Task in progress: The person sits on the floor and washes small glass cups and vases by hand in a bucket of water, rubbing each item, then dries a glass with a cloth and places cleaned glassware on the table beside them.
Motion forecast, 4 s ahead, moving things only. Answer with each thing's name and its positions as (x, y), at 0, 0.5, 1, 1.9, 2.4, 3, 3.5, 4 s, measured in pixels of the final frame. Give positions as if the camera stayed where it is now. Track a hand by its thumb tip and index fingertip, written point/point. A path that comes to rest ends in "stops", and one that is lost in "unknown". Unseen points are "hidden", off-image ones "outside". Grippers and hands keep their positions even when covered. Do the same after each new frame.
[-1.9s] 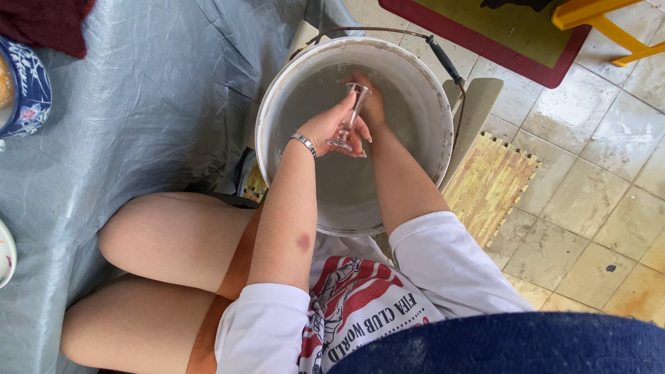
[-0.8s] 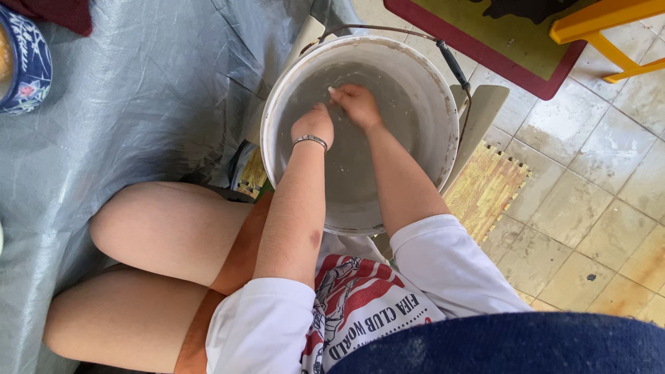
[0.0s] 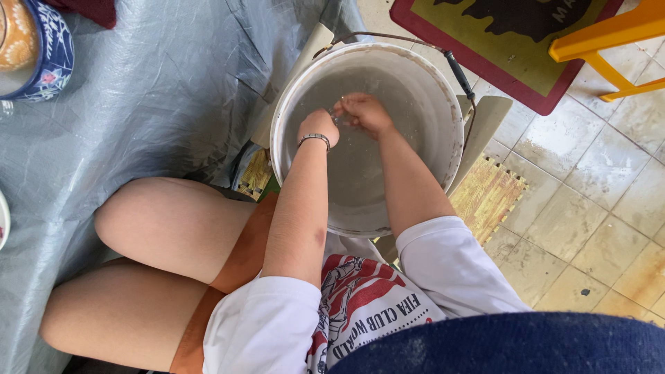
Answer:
small clear glass vase: (339, 117) (336, 112) (329, 117) (348, 119) (345, 105) hidden hidden (390, 122)
left hand: (326, 122)/(324, 118) (337, 126)/(327, 120) (327, 102)/(310, 96) (342, 138)/(337, 128) (356, 121)/(345, 120) (322, 125)/(320, 125) (339, 136)/(341, 133) (384, 137)/(384, 124)
right hand: (342, 98)/(338, 106) (343, 94)/(339, 98) (350, 98)/(339, 105) (348, 97)/(356, 92) (338, 69)/(340, 70) (349, 93)/(361, 75) (355, 82)/(364, 65) (390, 43)/(381, 51)

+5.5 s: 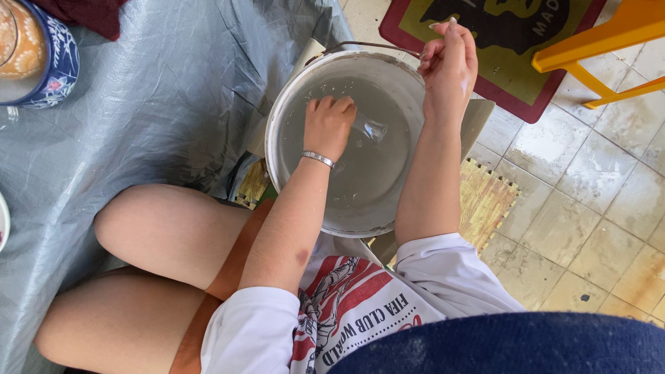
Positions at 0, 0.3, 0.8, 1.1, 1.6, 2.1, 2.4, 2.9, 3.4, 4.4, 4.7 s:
small clear glass vase: (366, 127) (369, 115) (347, 123) (338, 126) (332, 124) (326, 122) (326, 115) (327, 103) (342, 106) (421, 99) (450, 147)
left hand: (349, 117)/(353, 110) (355, 110)/(356, 99) (316, 145)/(313, 143) (334, 129)/(320, 115) (331, 140)/(321, 124) (329, 133)/(320, 130) (316, 144)/(311, 142) (340, 185)/(335, 186) (344, 177)/(334, 178) (346, 175)/(337, 176) (346, 176)/(339, 176)
right hand: (456, 27)/(441, 33) (438, 31)/(429, 58) (320, 105)/(322, 101) (333, 116)/(329, 119) (330, 117)/(328, 120) (325, 101)/(324, 99) (316, 132)/(313, 117) (319, 119)/(323, 99) (356, 117)/(351, 94) (477, 128)/(506, 112) (395, 167)/(399, 148)

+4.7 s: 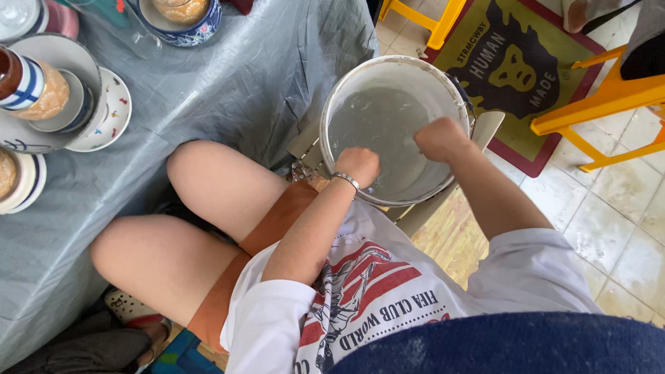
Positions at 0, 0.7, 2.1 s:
small clear glass vase: (488, 59) (523, 136) (396, 105)
left hand: (377, 165)/(370, 167) (377, 170)/(372, 168) (365, 108)/(353, 107)
right hand: (423, 154)/(427, 141) (462, 153)/(462, 131) (463, 124)/(450, 76)

